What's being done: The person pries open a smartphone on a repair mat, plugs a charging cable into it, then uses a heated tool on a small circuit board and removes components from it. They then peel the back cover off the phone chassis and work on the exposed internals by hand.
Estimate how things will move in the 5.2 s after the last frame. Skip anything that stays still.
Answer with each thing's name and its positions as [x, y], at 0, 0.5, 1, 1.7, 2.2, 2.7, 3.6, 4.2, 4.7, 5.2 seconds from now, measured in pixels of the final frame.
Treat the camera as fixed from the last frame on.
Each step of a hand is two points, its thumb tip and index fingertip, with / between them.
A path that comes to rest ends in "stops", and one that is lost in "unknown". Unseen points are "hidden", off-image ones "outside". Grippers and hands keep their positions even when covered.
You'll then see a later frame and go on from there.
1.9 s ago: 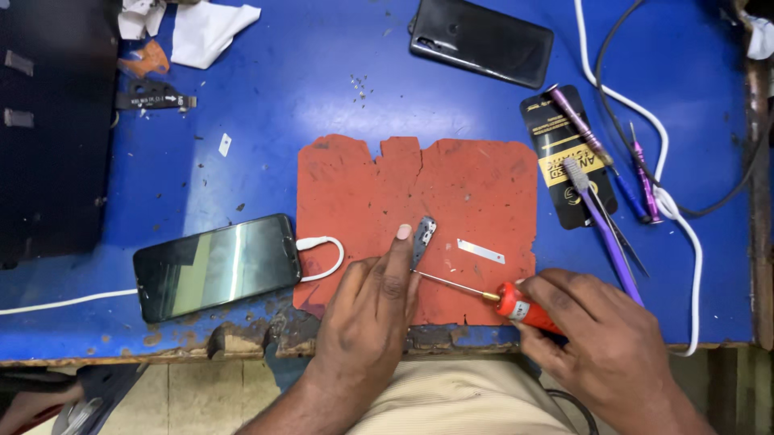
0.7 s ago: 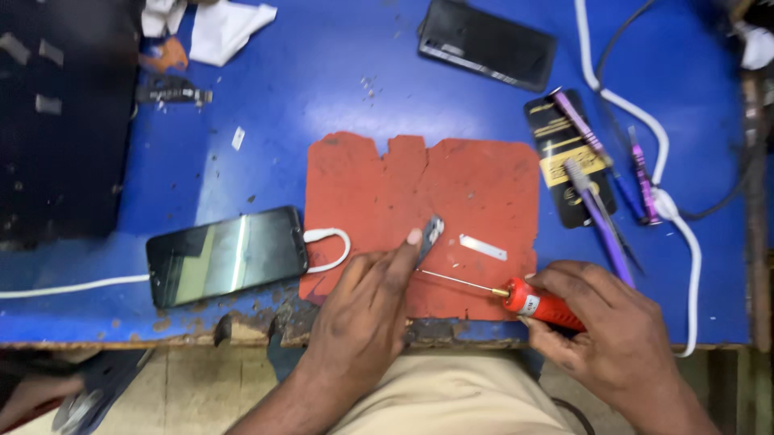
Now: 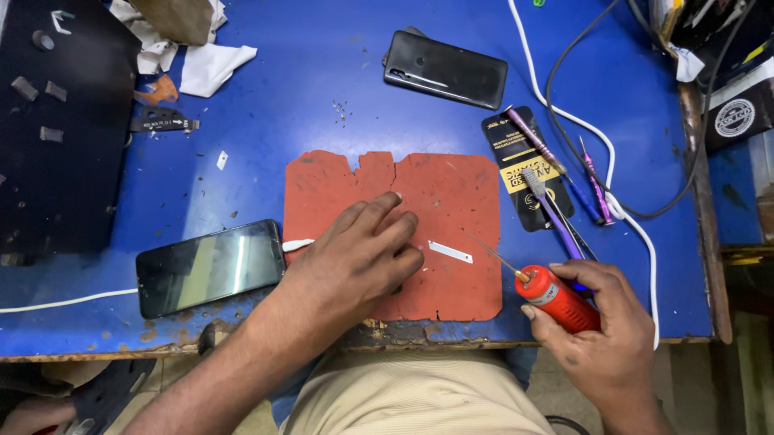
red-handled tool with thin metal tip: [549, 292] [531, 292] [488, 289] [483, 295] [479, 299] [488, 298] [482, 298] [476, 302] [482, 304] [523, 287]
small dark phone board module: [400, 255] [398, 258] [388, 248] [383, 258] [381, 260] [386, 265] [380, 262] [380, 262] [384, 264] [387, 259]
left hand: [388, 276]/[403, 256] [400, 273]/[411, 237] [393, 253]/[407, 232] [386, 258]/[403, 245] [384, 263]/[401, 252] [387, 262]/[405, 248] [385, 267]/[399, 245] [386, 268]/[400, 244] [390, 272]/[402, 247] [381, 267]/[394, 283]
right hand: [527, 307]/[562, 266] [508, 306]/[541, 265] [476, 302]/[500, 267] [472, 311]/[495, 273] [468, 312]/[490, 275] [477, 309]/[498, 274] [473, 311]/[494, 274] [467, 316]/[488, 279] [475, 315]/[496, 277] [500, 299]/[537, 262]

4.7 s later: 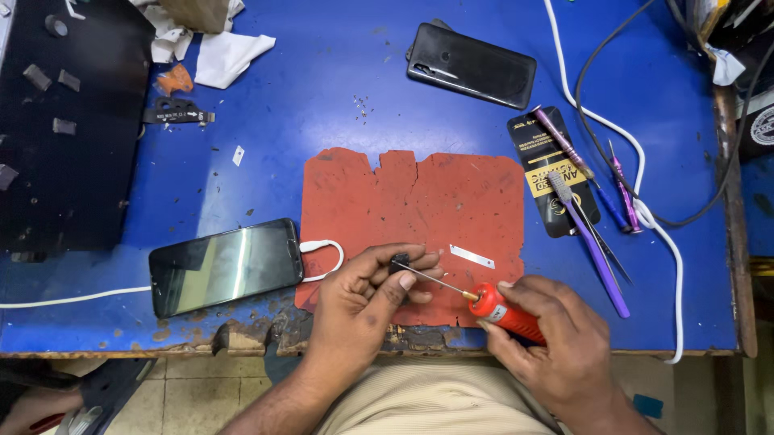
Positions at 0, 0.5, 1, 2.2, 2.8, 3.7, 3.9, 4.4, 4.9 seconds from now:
red-handled tool with thin metal tip: [499, 309] [542, 294] [546, 295] [547, 291] [551, 301] [537, 296] [538, 297] [529, 305] [518, 305]
small dark phone board module: [399, 266] [403, 261] [407, 255] [422, 266] [414, 282] [419, 283] [426, 290] [396, 273] [401, 267]
left hand: [406, 274]/[418, 248] [397, 269]/[409, 285] [406, 259]/[426, 236] [412, 276]/[421, 254] [397, 331]/[421, 287] [444, 315]/[408, 271] [437, 312]/[419, 267] [398, 316]/[391, 285] [396, 298]/[388, 280]
right hand: [491, 320]/[515, 283] [517, 305]/[559, 269] [523, 304]/[564, 270] [526, 302]/[562, 267] [534, 316]/[564, 276] [523, 312]/[549, 270] [521, 314]/[550, 272] [513, 323]/[539, 282] [506, 319]/[527, 281]

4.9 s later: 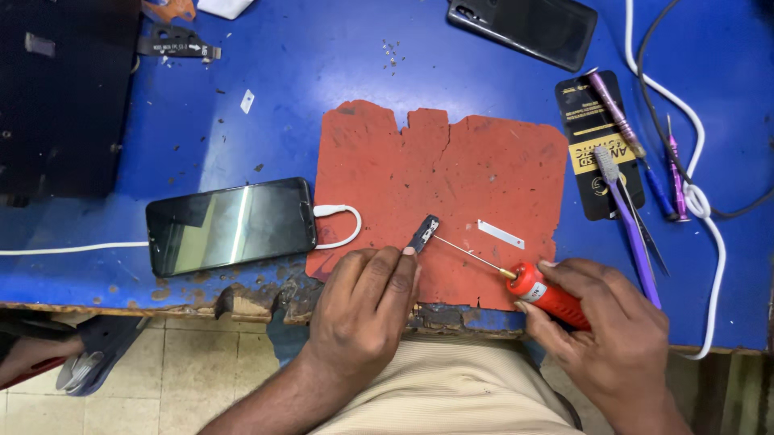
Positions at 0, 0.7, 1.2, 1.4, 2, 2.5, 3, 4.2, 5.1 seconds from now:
right hand: [523, 302]/[552, 265] [521, 299]/[548, 266] [521, 299]/[546, 265] [520, 299]/[544, 264] [541, 303]/[563, 272] [537, 306]/[559, 269] [539, 304]/[558, 263] [542, 304]/[561, 265] [525, 309]/[546, 271]

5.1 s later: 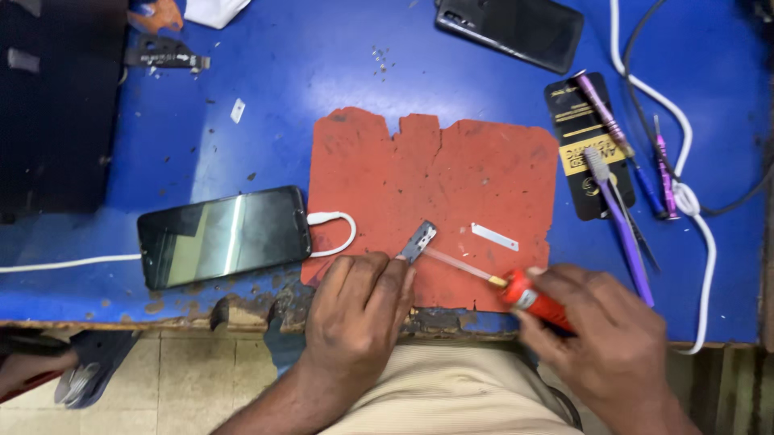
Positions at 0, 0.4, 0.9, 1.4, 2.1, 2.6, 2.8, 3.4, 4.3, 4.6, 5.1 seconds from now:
left hand: [407, 276]/[399, 262] [409, 273]/[397, 266] [409, 274]/[397, 267] [412, 275]/[398, 268] [413, 278]/[397, 268] [398, 293]/[399, 271] [394, 291]/[397, 272] [396, 289]/[398, 275] [402, 286]/[398, 273] stops
right hand: [521, 309]/[540, 272] [525, 306]/[548, 268] [525, 316]/[542, 280] [526, 314]/[544, 276] [528, 318]/[545, 283] [525, 316]/[546, 283] [525, 321]/[544, 284] [526, 320]/[546, 287] [525, 318]/[544, 280] [528, 310]/[550, 272] [530, 318]/[548, 280]

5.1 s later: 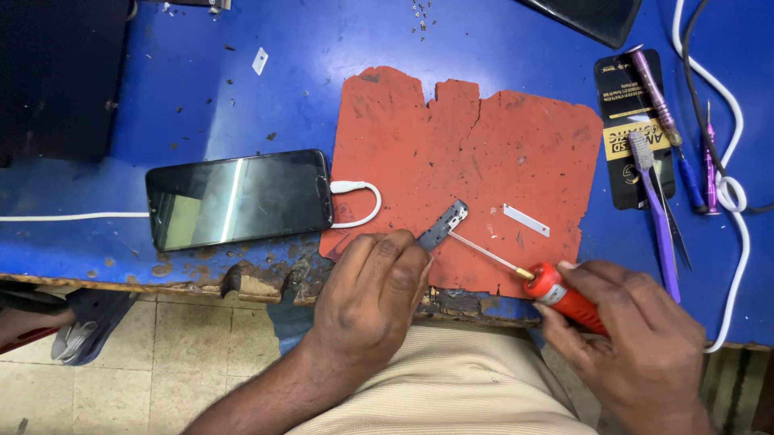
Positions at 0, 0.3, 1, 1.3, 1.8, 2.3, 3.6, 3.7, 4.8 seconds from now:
red-handled tool with thin metal tip: [558, 291] [613, 258] [630, 243] [635, 242] [609, 227] [621, 230] stops
small dark phone board module: [441, 226] [451, 244] [453, 241] [449, 242] [444, 234] [487, 239] hidden hidden [482, 75]
left hand: [422, 265]/[419, 251] [420, 275]/[431, 227] [433, 277]/[482, 232] [429, 272]/[439, 246] [426, 249]/[426, 235] [399, 256]/[442, 215] [339, 237]/[366, 233] [352, 269]/[373, 258] [400, 285]/[419, 266]
right hand: [546, 307]/[572, 270] [584, 271]/[630, 243] [604, 259]/[648, 230] [606, 258]/[652, 229] [580, 245]/[631, 203] [514, 245]/[509, 229] [510, 302]/[541, 269] [526, 318]/[559, 289] [563, 44]/outside

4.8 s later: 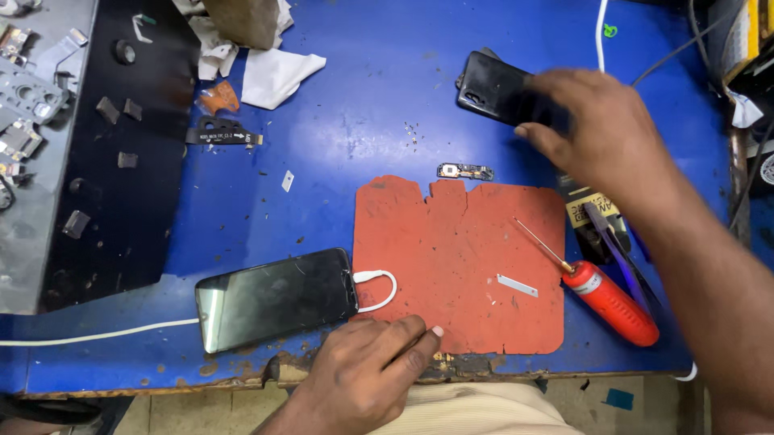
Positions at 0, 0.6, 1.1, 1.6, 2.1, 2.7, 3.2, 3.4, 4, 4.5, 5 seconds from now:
red-handled tool with thin metal tip: [593, 286] [593, 286] [593, 286] [593, 286] [593, 286] [588, 276] [605, 322] [607, 323] [604, 306] [598, 312] [600, 317]
black phone back cover: [518, 95] [517, 100] [543, 82] [578, 127] [497, 302] [463, 315] [439, 326] [441, 327] [435, 322] [441, 323] [435, 321]
left hand: [417, 353]/[433, 334] [414, 350]/[431, 328] [418, 345]/[429, 326] [406, 347]/[428, 321] [452, 343]/[445, 279] [436, 291]/[436, 277] [457, 295]/[455, 270] [461, 303]/[467, 286] [458, 303]/[470, 286] [463, 301]/[476, 278] [460, 306]/[468, 283]
right hand: [523, 134]/[532, 85] [518, 138]/[536, 71] [564, 99]/[567, 71] [595, 140]/[606, 123] [510, 328]/[499, 323] [570, 293]/[597, 245] [575, 330]/[609, 292] [587, 328]/[612, 302] [590, 307]/[606, 287] [589, 312]/[599, 293] [589, 323]/[601, 302]

